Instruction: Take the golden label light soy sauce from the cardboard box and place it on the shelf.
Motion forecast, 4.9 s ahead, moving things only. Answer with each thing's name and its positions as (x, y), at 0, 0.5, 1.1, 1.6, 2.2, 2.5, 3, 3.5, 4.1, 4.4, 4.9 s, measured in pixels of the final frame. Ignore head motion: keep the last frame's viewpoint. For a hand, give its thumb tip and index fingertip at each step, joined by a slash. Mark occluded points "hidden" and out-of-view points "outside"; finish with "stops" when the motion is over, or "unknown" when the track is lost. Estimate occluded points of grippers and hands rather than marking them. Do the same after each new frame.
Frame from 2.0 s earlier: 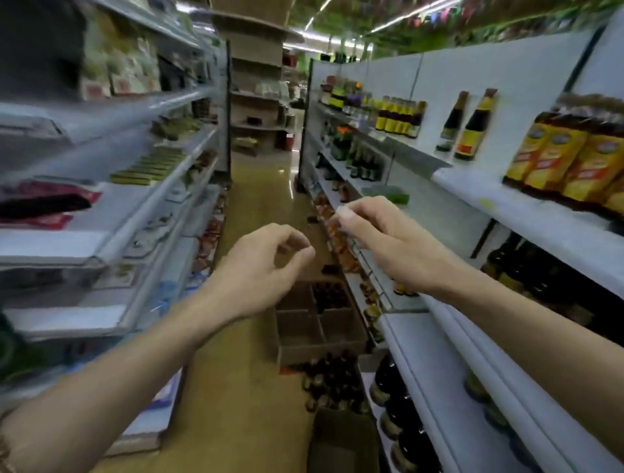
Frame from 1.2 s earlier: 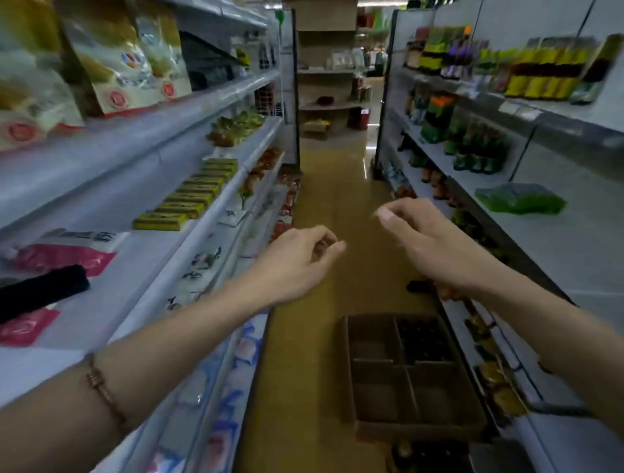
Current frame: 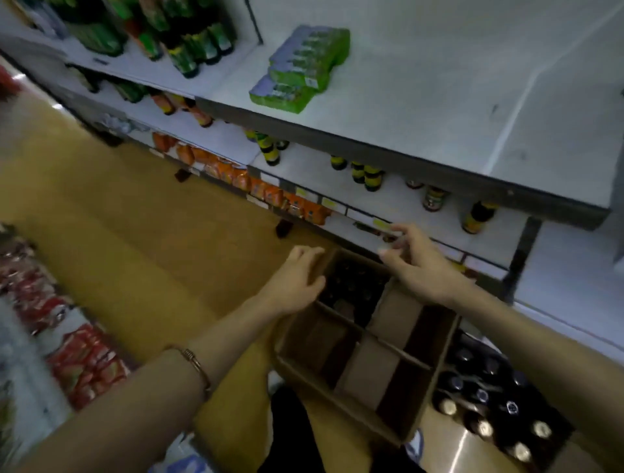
dark soy sauce bottle with red and white label: hidden (321, 285) (333, 298) (331, 299) (329, 296) (332, 282) (361, 270) (509, 218) hidden hidden hidden
dark soy sauce bottle with red and white label: hidden (349, 288) (362, 298) (364, 299) (362, 305) (367, 299) (428, 280) hidden hidden hidden hidden
left hand: (326, 273)/(323, 245) (319, 291)/(318, 272) (332, 299)/(334, 290) (332, 308)/(338, 298) (337, 303)/(333, 299) (344, 286)/(339, 285) (391, 248)/(380, 255) outside unknown
right hand: (377, 246)/(385, 223) (349, 287)/(357, 277) (357, 296)/(370, 287) (354, 295)/(361, 290) (353, 299)/(356, 296) (361, 291)/(364, 289) (414, 262)/(417, 263) unknown

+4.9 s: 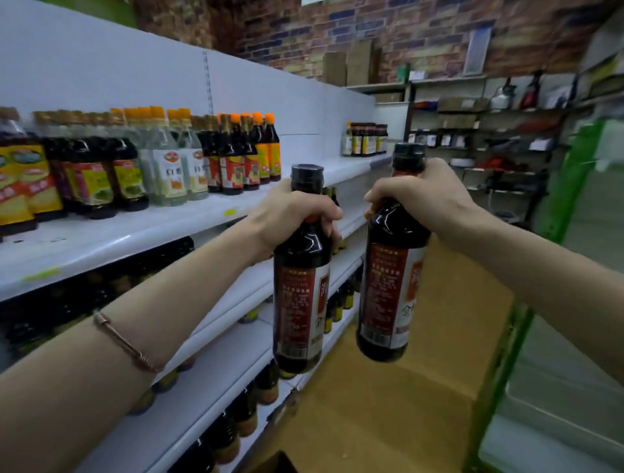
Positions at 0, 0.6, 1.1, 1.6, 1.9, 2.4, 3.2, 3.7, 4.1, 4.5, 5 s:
dark soy sauce bottle with red and white label: (301, 278) (386, 202) (363, 176) (351, 152) (332, 139) (306, 146) (288, 146) (279, 146) (276, 146) (275, 146) (282, 144)
dark soy sauce bottle with red and white label: (394, 261) (428, 203) (390, 170) (361, 150) (340, 139) (315, 146) (294, 145) (284, 147) (280, 148) (278, 148) (283, 146)
left hand: (337, 219)/(328, 231) (408, 171)/(401, 179) (374, 156)/(372, 161) (350, 134)/(351, 137) (330, 121)/(331, 124) (301, 132)/(303, 133) (281, 123)/(272, 118) (272, 123)/(264, 119) (268, 124)/(264, 116) (268, 123)/(262, 116) (274, 130)/(266, 113)
right hand: (365, 191)/(371, 202) (414, 160)/(418, 169) (378, 144)/(381, 148) (352, 128)/(353, 131) (333, 117)/(335, 119) (304, 128)/(305, 131) (282, 126)/(286, 134) (276, 125)/(271, 132) (273, 126)/(269, 130) (271, 129)/(268, 131) (278, 131)/(273, 131)

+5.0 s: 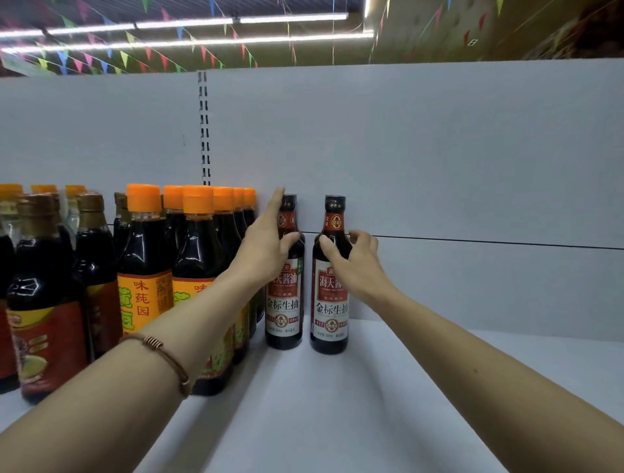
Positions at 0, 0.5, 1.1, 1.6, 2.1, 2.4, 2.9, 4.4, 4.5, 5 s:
dark soy sauce bottle with red and white label: (331, 281) (337, 268) hidden hidden hidden hidden hidden hidden hidden hidden
left hand: (301, 230)/(282, 182) (251, 311)/(256, 288) unknown
right hand: (321, 234)/(348, 229) (264, 293)/(269, 281) unknown

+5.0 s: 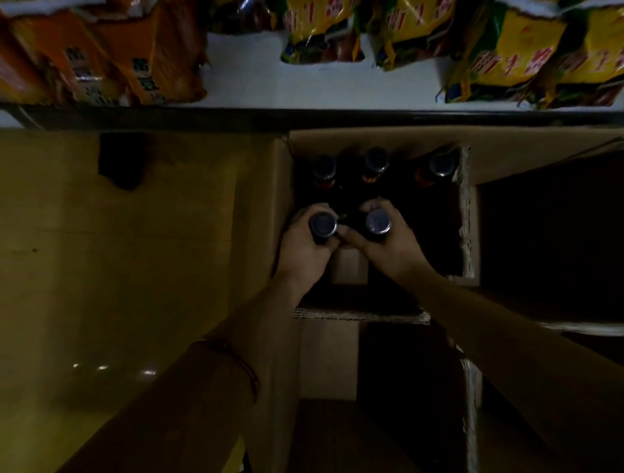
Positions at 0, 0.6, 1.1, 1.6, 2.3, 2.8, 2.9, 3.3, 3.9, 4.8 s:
dark soy sauce bottle with red and white label: (323, 232) (327, 268) hidden hidden hidden hidden hidden hidden hidden hidden
dark soy sauce bottle with red and white label: (372, 230) (412, 249) hidden hidden hidden hidden hidden hidden hidden hidden
left hand: (333, 241)/(334, 222) (355, 275)/(345, 269) unknown
right hand: (338, 232)/(356, 213) (385, 246)/(386, 223) unknown

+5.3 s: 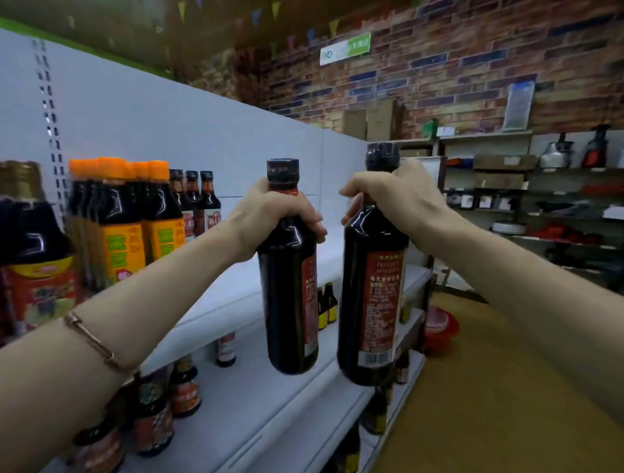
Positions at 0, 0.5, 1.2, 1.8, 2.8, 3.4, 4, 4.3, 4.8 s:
dark soy sauce bottle with red and white label: (289, 275) (270, 205) (242, 221) (233, 219) (214, 218) (213, 219) (216, 219) (225, 217) (225, 217)
dark soy sauce bottle with red and white label: (373, 273) (302, 208) (256, 223) (249, 220) (234, 222) (229, 222) (232, 221) (247, 214) (247, 214)
left hand: (314, 223)/(313, 228) (269, 176)/(271, 179) (228, 195)/(226, 197) (220, 176)/(201, 175) (203, 192)/(193, 166) (202, 190)/(190, 163) (207, 202)/(191, 158) (223, 213)/(212, 187) (230, 265)/(220, 254)
right hand: (339, 184)/(345, 206) (279, 158)/(280, 168) (231, 188)/(233, 198) (233, 186)/(227, 194) (218, 190)/(218, 190) (215, 191)/(219, 190) (217, 193)/(226, 187) (230, 195)/(233, 187) (230, 224)/(222, 228)

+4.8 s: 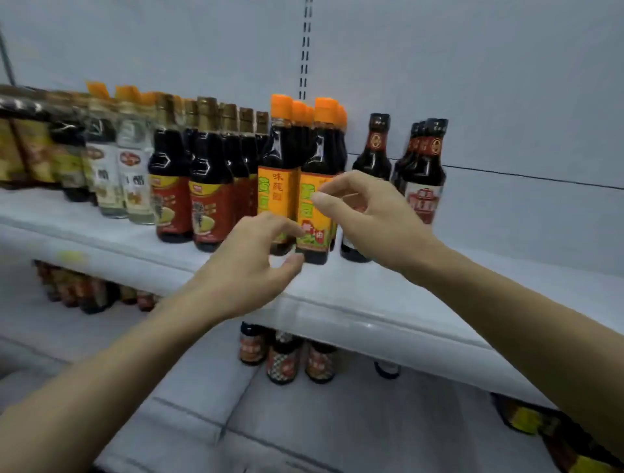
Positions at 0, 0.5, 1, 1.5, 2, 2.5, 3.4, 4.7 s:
left hand: (305, 251)/(308, 230) outside outside outside outside outside outside outside
right hand: (311, 189)/(314, 193) outside outside outside outside outside outside outside

